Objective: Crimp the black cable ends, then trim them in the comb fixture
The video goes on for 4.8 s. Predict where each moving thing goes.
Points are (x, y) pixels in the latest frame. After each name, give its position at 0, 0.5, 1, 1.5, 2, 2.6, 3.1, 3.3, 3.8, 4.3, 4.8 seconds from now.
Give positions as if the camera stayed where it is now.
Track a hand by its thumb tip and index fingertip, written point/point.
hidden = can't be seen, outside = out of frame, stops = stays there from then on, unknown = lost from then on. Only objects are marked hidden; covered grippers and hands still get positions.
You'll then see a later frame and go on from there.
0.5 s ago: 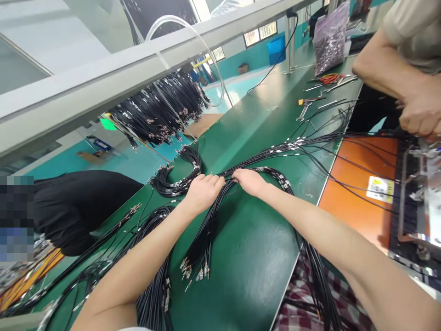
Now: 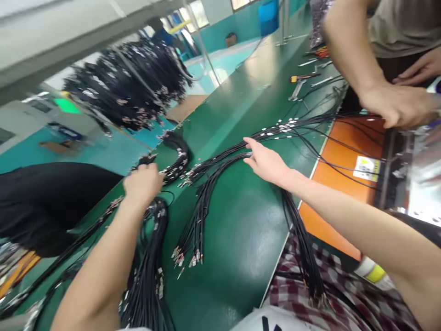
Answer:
U-shaped bundle of black cables: (243, 155) (255, 154) (254, 151) (258, 151) (249, 151) (250, 152) (255, 150) (254, 150) (263, 153) stops
single black cable: hidden hidden hidden hidden hidden hidden hidden (331, 220) (340, 189) (359, 193) (375, 198)
right hand: (248, 161)/(244, 150) (317, 289)/(315, 267) (328, 255)/(313, 252) (324, 256)/(318, 256) (307, 261)/(302, 257) (312, 277)/(303, 259) (327, 258)/(317, 250) (367, 253)/(354, 246) (434, 259)/(421, 246) outside/(436, 249) outside

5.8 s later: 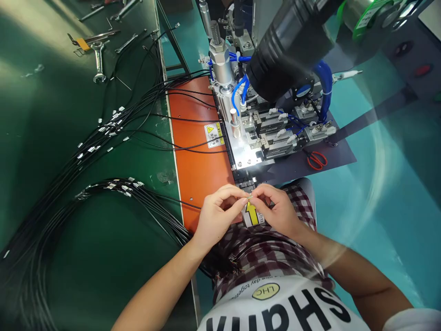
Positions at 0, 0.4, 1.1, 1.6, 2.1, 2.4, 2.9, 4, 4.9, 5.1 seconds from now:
single black cable: (179, 201) (176, 201) (178, 203) (180, 202) (186, 187) stops
left hand: (249, 201)/(249, 199) (245, 199)/(243, 199) (245, 197)/(243, 198) (247, 197)/(245, 198) (242, 187)/(248, 183) (241, 186)/(248, 181) stops
right hand: (252, 199)/(253, 204) (248, 199)/(248, 204) (252, 196)/(246, 195) (249, 196)/(248, 198) (260, 176)/(260, 181) stops

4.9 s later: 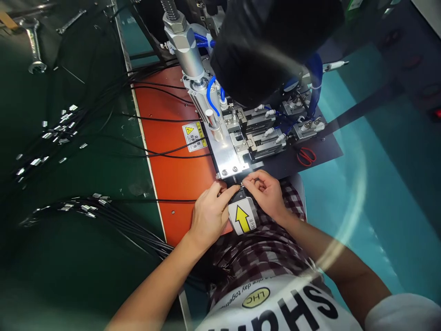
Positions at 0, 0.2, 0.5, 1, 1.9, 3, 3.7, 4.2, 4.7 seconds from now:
U-shaped bundle of black cables: (52, 205) (52, 205) (52, 205) (52, 205) (52, 205) (60, 192) (63, 189) (71, 184) (71, 184)
single black cable: (163, 200) (162, 200) (163, 200) (163, 201) (176, 212) (185, 226) stops
single black cable: hidden hidden hidden hidden hidden hidden hidden (150, 295) (171, 256)
left hand: (228, 197)/(239, 188) (226, 197)/(238, 187) (228, 197)/(235, 188) (226, 199)/(234, 190) (146, 243)/(161, 230) (150, 268)/(134, 264) (140, 270)/(129, 266) (145, 291)/(155, 261) (205, 257)/(211, 244)

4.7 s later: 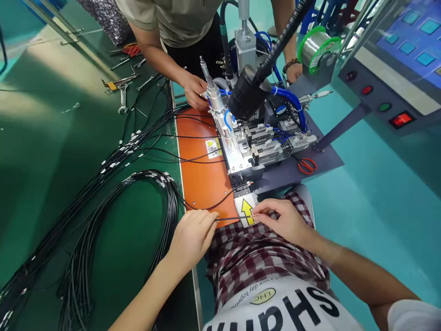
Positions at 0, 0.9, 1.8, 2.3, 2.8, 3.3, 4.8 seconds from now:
left hand: (218, 223)/(222, 215) (247, 216)/(248, 213) (245, 209)/(245, 209) (243, 207)/(240, 209) (244, 209)/(242, 211) (243, 209)/(241, 208) (240, 206)/(238, 208)
right hand: (256, 218)/(254, 215) (253, 211)/(253, 211) (247, 211)/(249, 212) (246, 211)/(248, 214) (246, 211)/(246, 211) (246, 209)/(248, 211) (244, 212)/(246, 216)

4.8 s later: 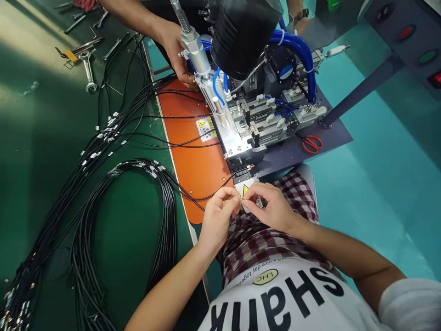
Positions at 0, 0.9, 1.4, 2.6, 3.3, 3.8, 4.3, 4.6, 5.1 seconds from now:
single black cable: (196, 204) (197, 205) (194, 207) (204, 219) (195, 223) (176, 234) (176, 239) (156, 249) (176, 220)
single black cable: hidden hidden hidden hidden hidden (92, 254) (79, 306) (104, 277) (140, 252)
left hand: (240, 196)/(238, 198) (241, 198)/(240, 201) (244, 201)/(243, 203) (110, 237)/(118, 233) (130, 261)/(139, 256) (80, 292)/(87, 266) (74, 310)/(81, 293) (117, 277)/(126, 268) (207, 241)/(212, 219)
right hand: (245, 201)/(248, 206) (247, 199)/(249, 204) (244, 198)/(242, 199) (263, 191)/(264, 185) (243, 209)/(245, 204) (215, 233)/(209, 237) (205, 246)/(201, 244) (182, 265)/(176, 251) (211, 234)/(210, 230)

